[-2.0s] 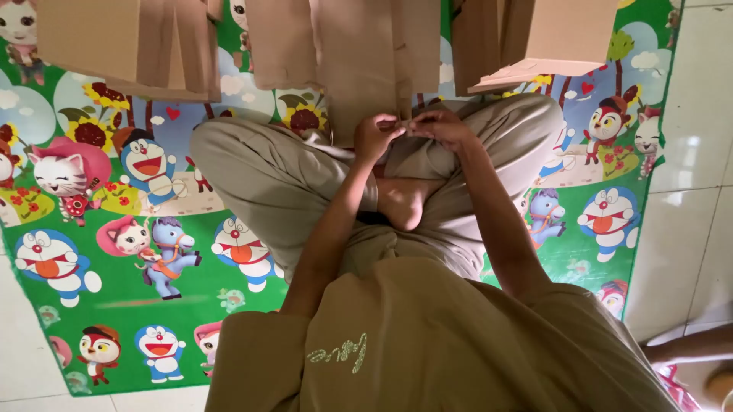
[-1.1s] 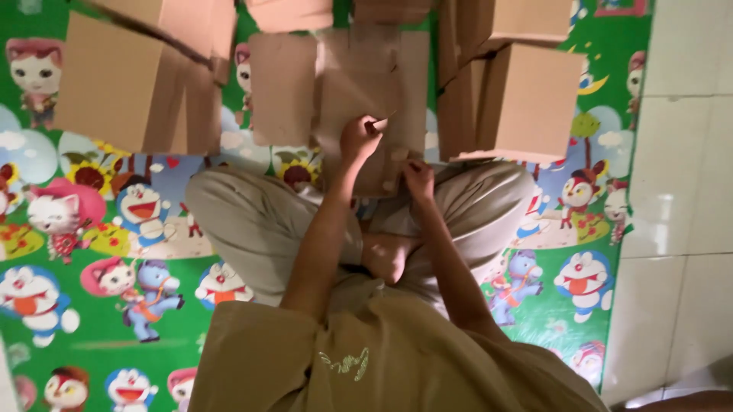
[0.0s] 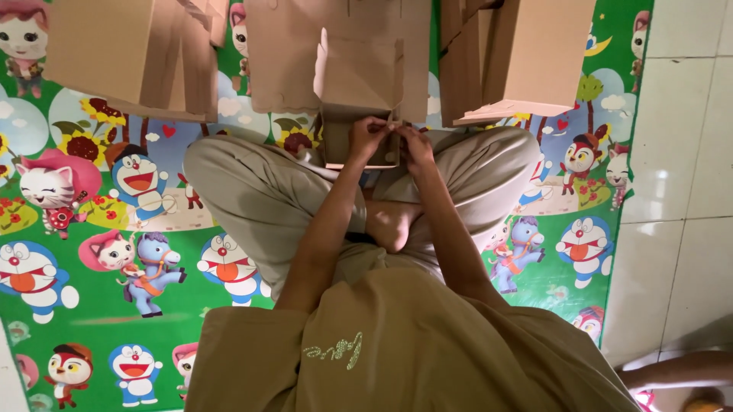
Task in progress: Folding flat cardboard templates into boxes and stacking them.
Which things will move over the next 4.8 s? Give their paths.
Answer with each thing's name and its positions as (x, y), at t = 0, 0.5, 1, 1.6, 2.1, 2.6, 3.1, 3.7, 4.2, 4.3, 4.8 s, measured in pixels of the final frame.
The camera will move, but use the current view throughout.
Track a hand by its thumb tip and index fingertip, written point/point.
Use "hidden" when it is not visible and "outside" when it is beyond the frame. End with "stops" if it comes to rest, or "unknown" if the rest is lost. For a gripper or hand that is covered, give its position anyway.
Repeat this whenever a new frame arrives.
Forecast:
brown cardboard clamshell box: (361, 105) (360, 101) (359, 101) (357, 101) (356, 102) (365, 103) (374, 100) (380, 78) (361, 74) (344, 83) (341, 83)
left hand: (393, 126)/(388, 120) (392, 122)/(389, 121) (391, 128)/(391, 127) (390, 129)/(387, 128) (388, 123)/(388, 116) (388, 140)/(393, 145) (404, 213)/(415, 206) (311, 128)/(321, 112) (337, 95)/(333, 99) (328, 122)/(326, 117) (341, 121)/(339, 123)
right hand: (395, 124)/(396, 123) (393, 123)/(396, 123) (394, 123)/(397, 123) (395, 123)/(396, 122) (393, 117)/(396, 121) (389, 121)/(398, 119) (391, 122)/(404, 122) (413, 77)/(434, 43) (370, 143)/(360, 135) (387, 136)/(376, 130) (352, 121)/(382, 128)

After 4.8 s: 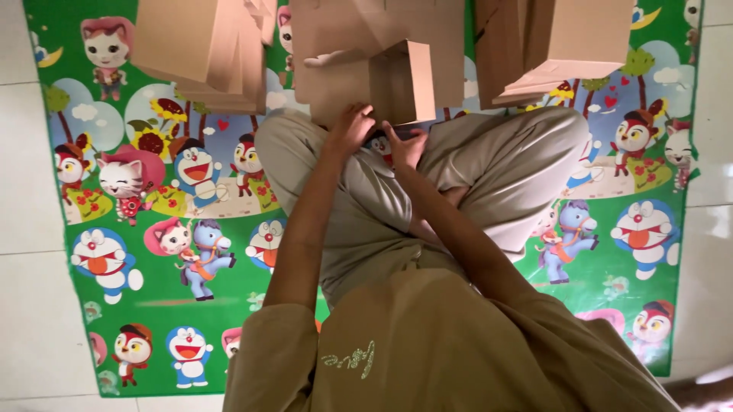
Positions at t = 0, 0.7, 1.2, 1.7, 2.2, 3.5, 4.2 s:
left hand: (372, 125)/(370, 126) (373, 126)/(368, 126) (388, 127)/(390, 124) (388, 127)/(393, 120) (387, 127)/(393, 118) (386, 129)/(392, 118) (389, 130)/(393, 124)
right hand: (383, 124)/(413, 131) (418, 136)/(413, 142) (394, 133)/(404, 130) (401, 130)/(402, 127) (402, 128)/(403, 126) (400, 127)/(401, 129) (396, 128)/(398, 130)

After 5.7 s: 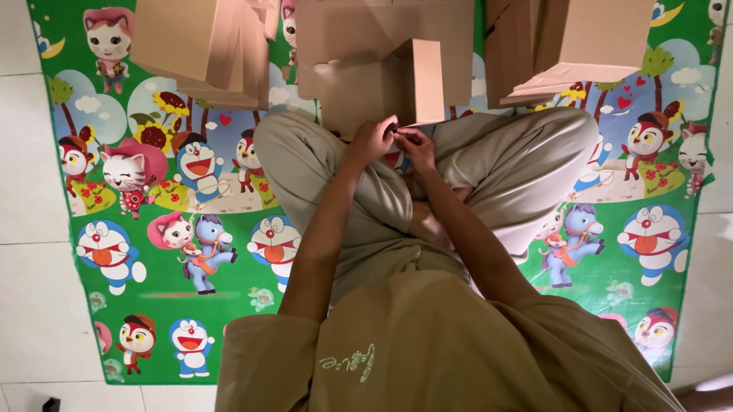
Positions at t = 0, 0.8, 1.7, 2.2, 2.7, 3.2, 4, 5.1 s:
brown cardboard clamshell box: (384, 89) (386, 90) (383, 87) (403, 78) (406, 81) (407, 71) (407, 82) (407, 84)
left hand: (391, 135)/(397, 120) (401, 132)/(390, 130) (427, 124)/(429, 114) (367, 147)/(365, 107) (377, 135)/(373, 132) (376, 139)/(366, 130) (380, 142)/(375, 139) (379, 137)/(371, 148)
right hand: (392, 134)/(399, 128) (392, 130)/(420, 120) (406, 117)/(412, 122) (430, 103)/(419, 107) (381, 137)/(386, 146) (405, 136)/(404, 140) (384, 147)/(388, 143) (383, 147)/(387, 144)

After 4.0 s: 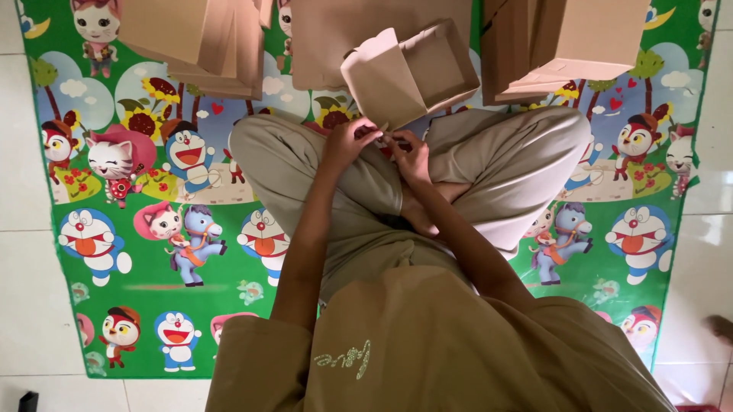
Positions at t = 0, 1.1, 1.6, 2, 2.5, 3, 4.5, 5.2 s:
brown cardboard clamshell box: (409, 76) (408, 78) (406, 77) (409, 74) (419, 78) (407, 74) (395, 87) (388, 110)
left hand: (380, 134)/(374, 131) (379, 130)/(369, 141) (386, 138)/(371, 120) (384, 137)/(380, 132) (374, 143)/(381, 115) (365, 118)/(363, 119) (414, 118)/(407, 110) (419, 126)/(415, 116)
right hand: (383, 140)/(387, 136) (382, 140)/(386, 138) (384, 138)/(400, 137) (388, 134)/(396, 135) (390, 128)/(394, 130) (406, 129)/(401, 123) (436, 113)/(440, 111) (424, 120)/(427, 115)

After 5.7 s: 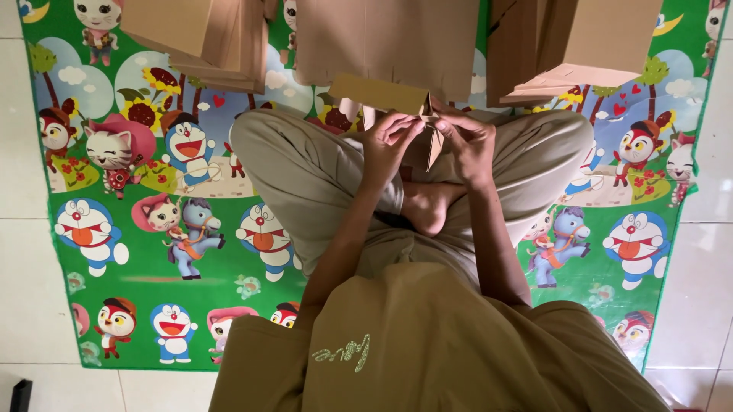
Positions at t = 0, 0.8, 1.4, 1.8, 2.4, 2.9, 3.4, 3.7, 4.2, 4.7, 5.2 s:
brown cardboard clamshell box: (389, 109) (395, 104) (397, 96) (403, 94) (405, 102) (404, 104) (403, 97) (420, 91) (402, 92) (400, 100) (398, 107)
left hand: (422, 125)/(416, 114) (417, 125)/(422, 114) (420, 124)/(412, 124) (402, 140)/(397, 137) (402, 143)/(394, 145) (404, 144)/(395, 143) (433, 134)/(422, 135) (415, 87)/(411, 84) (360, 82)/(365, 81) (378, 80)/(367, 89) (380, 103)/(365, 119)
right hand: (433, 124)/(434, 118) (422, 128)/(435, 120) (408, 133)/(424, 122) (410, 144)/(431, 108) (403, 155)/(419, 114) (405, 155)/(420, 113) (413, 151)/(436, 123) (437, 128)/(457, 104) (449, 114)/(438, 92) (439, 111)/(439, 93) (427, 119)/(434, 112)

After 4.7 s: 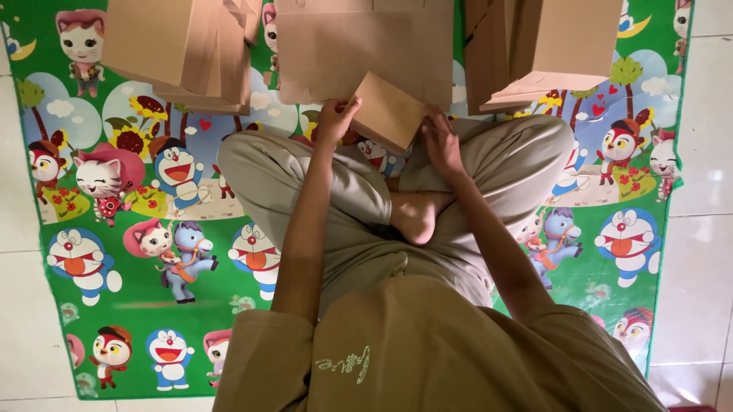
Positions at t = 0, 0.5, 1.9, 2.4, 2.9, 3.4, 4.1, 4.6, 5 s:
brown cardboard clamshell box: (387, 112) (387, 119) (655, 42) (632, 33) stops
flat die-cut cardboard template: (366, 46) (366, 46) (366, 46) (373, 54) (366, 50) (349, 56) (340, 45) (339, 49) (346, 50)
left hand: (363, 97)/(354, 106) (367, 119)/(354, 135) (369, 116)/(372, 80) (368, 110)/(368, 89) (355, 84)/(358, 81) (349, 97)/(349, 91) (375, 119)/(361, 85) (389, 148)/(386, 96) (372, 123)/(395, 94)
right hand: (424, 124)/(423, 107) (415, 130)/(421, 123) (682, 76)/(680, 68) (593, 105)/(631, 109) (421, 136)/(431, 97) (401, 139)/(395, 117) (393, 98)/(428, 65) (395, 108)/(417, 75) (432, 100)/(437, 92)

